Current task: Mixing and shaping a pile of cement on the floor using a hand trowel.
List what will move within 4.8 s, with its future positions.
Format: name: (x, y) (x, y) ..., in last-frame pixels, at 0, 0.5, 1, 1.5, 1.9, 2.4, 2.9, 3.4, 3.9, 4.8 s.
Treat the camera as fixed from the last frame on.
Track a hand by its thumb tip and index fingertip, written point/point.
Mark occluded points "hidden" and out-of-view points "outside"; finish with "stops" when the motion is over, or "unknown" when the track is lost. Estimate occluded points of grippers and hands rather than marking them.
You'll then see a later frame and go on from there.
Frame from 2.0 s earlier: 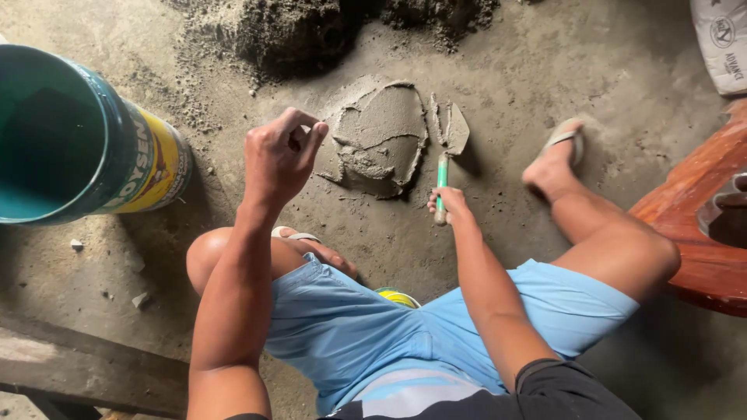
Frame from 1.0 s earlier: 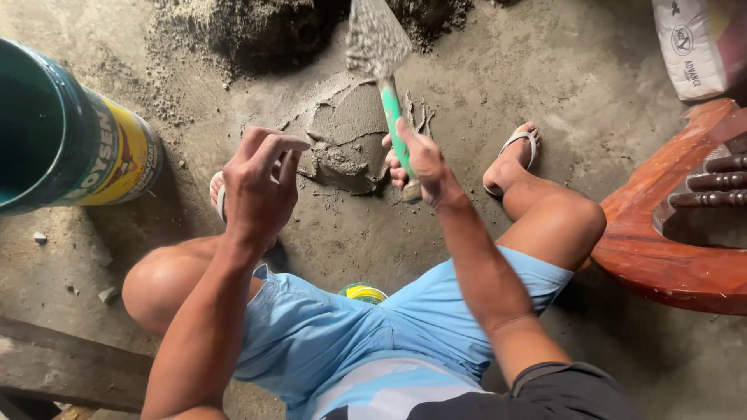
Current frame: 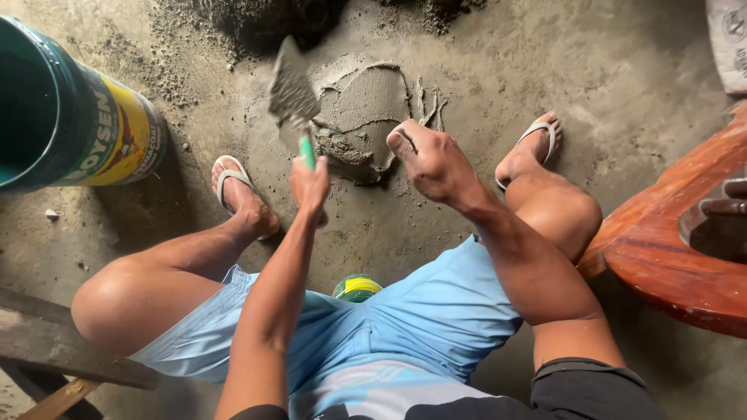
green-handled hand trowel: (303, 134) (287, 185) (342, 148) (330, 154) (278, 163) (315, 145) (343, 163) (334, 167) (324, 154) (342, 152)
left hand: (327, 159)/(315, 164) (306, 197)/(296, 210) (345, 173)/(336, 173) (334, 175)/(324, 183) (289, 176)/(279, 187) (316, 164)/(313, 176) (340, 177)/(330, 183) (322, 195)/(319, 173) (308, 172)/(312, 154) (333, 170)/(331, 156)
right hand: (389, 135)/(395, 149) (379, 175)/(391, 169) (387, 178)/(401, 167) (394, 179)/(406, 165) (397, 178)/(408, 167) (397, 186)/(408, 172) (395, 189)/(403, 171) (391, 194)/(401, 178) (395, 186)/(405, 172) (394, 183)/(402, 167)

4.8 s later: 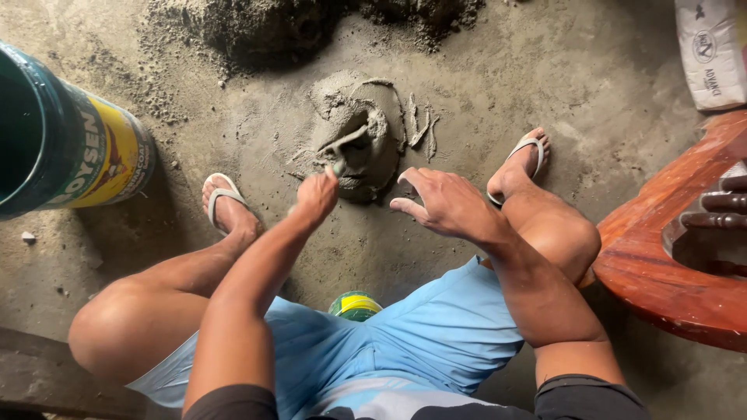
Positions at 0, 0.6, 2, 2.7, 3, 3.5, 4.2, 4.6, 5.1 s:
green-handled hand trowel: (336, 167) (323, 151) (337, 187) (363, 168) (424, 145) (381, 151) (369, 172) (419, 195) (369, 153)
left hand: (328, 185)/(325, 170) (301, 171)/(304, 156) (337, 196)/(342, 210) (382, 254)/(383, 218) (359, 280)/(380, 255) (354, 281)/(366, 264) (364, 283)/(367, 274) (358, 291)/(360, 280) (354, 281)/(355, 274)
right hand: (396, 204)/(403, 187) (397, 200)/(405, 184) (394, 202)/(411, 200) (363, 186)/(366, 196) (420, 172)/(433, 166) (382, 178)/(391, 173) (369, 196)/(384, 199) (412, 218)/(421, 218) (364, 181)/(373, 179)

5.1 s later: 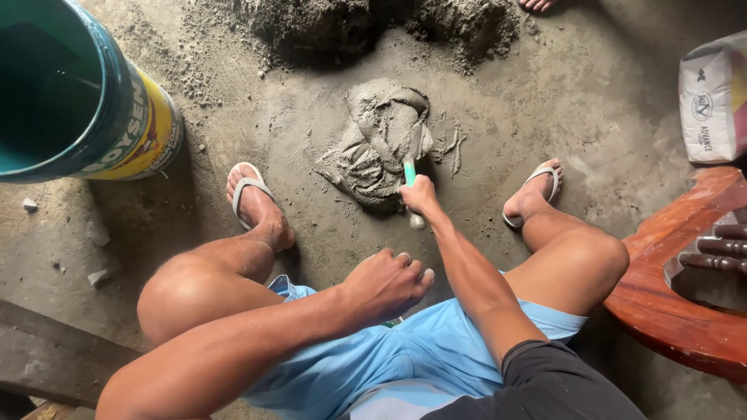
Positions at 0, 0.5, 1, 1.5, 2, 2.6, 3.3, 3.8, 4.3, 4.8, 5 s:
green-handled hand trowel: (409, 165) (384, 198) (381, 211) (381, 205) (391, 180) (402, 186) (403, 199) (407, 198) (416, 184) (395, 187) (394, 183)
left hand: (415, 288)/(414, 282) (425, 309)/(420, 306) (424, 308)/(419, 303) (419, 309)/(416, 304) (415, 307)/(416, 298) (411, 307)/(419, 294) (404, 305)/(415, 289) (404, 304)/(413, 291) (403, 309)/(411, 295) stops
right hand: (401, 191)/(407, 190) (395, 238)/(401, 203) (391, 244)/(404, 245) (387, 246)/(400, 254) (396, 236)/(406, 230) (424, 208)/(422, 195) (414, 207)/(421, 205) (425, 199)/(434, 199) (446, 193)/(452, 199) (404, 193)/(418, 188) (400, 185)/(404, 186)

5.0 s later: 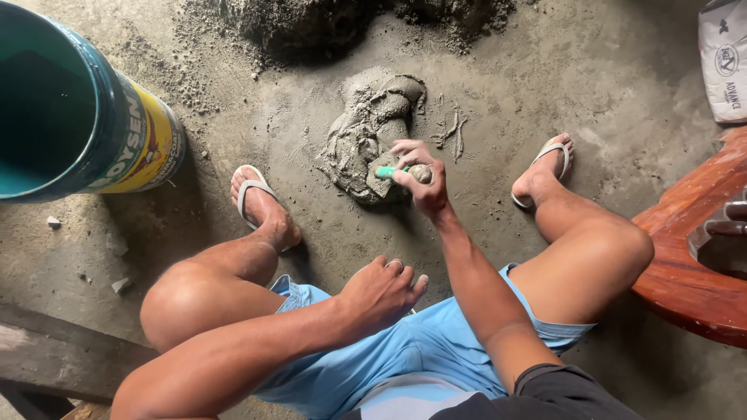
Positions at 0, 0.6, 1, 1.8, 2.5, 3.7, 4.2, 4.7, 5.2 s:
green-handled hand trowel: (386, 171) (379, 165) (404, 183) (433, 159) (441, 124) (387, 122) (379, 172) (368, 187) (378, 196)
left hand: (407, 297)/(412, 284) (400, 293)/(407, 280) (399, 294)/(403, 282) (394, 296)/(398, 286) (397, 290)/(396, 295) (396, 305)/(401, 288) (373, 313)/(389, 290) (407, 307)/(410, 296) (381, 315)/(375, 305)
right hand: (393, 173)/(398, 173) (396, 166)/(399, 178) (434, 159)/(435, 169) (483, 147)/(485, 162) (514, 125)/(512, 136) (410, 112)/(404, 129) (393, 173)/(391, 176) (369, 207)/(369, 207) (378, 214)/(382, 222)

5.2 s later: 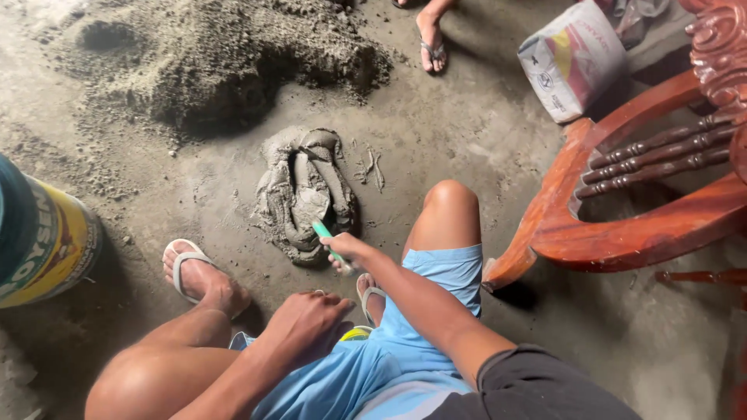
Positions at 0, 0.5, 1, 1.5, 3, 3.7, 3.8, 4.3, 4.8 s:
green-handled hand trowel: (319, 228) (316, 192) (305, 218) (313, 210) (375, 201) (395, 209) (386, 206) (391, 201) (392, 191)
left hand: (348, 321)/(340, 313) (330, 295)/(328, 271) (319, 291)/(311, 267) (318, 297)/(314, 270) (306, 292)/(314, 262) stops
right hand: (323, 244)/(329, 251) (326, 204)/(318, 227) (316, 226)/(313, 247) (311, 233)/(316, 244) (373, 222)/(380, 217) (388, 231)/(390, 231) (381, 227)/(384, 226) (387, 223)/(386, 221) (390, 212)/(392, 215)

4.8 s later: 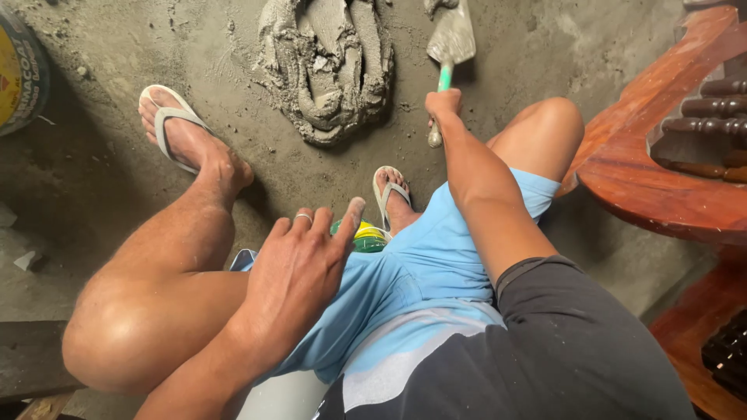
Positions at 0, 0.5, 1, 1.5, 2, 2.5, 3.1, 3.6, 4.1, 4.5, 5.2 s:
green-handled hand trowel: (446, 70) (439, 58) outside (371, 83) outside (403, 27) (416, 17) (424, 32) (431, 33) (418, 54) (387, 80)
left hand: (335, 242)/(356, 202) (345, 240)/(366, 200) (336, 224)/(354, 187) (358, 233)/(360, 199) (344, 239)/(344, 202) (349, 233)/(352, 200) (350, 225)/(354, 193) (354, 233)/(357, 198) (358, 237)/(361, 202) (355, 236)/(365, 200) (335, 247)/(354, 211)
right hand: (436, 100)/(436, 103) (432, 87)/(439, 92) (414, 38)/(413, 33) (384, 139)/(384, 105) (399, 45)/(404, 40) (405, 71)/(414, 72) (417, 65)/(424, 65) (422, 75)/(430, 75) (416, 77)/(424, 80) (411, 102)/(415, 100) (388, 126)/(394, 121)

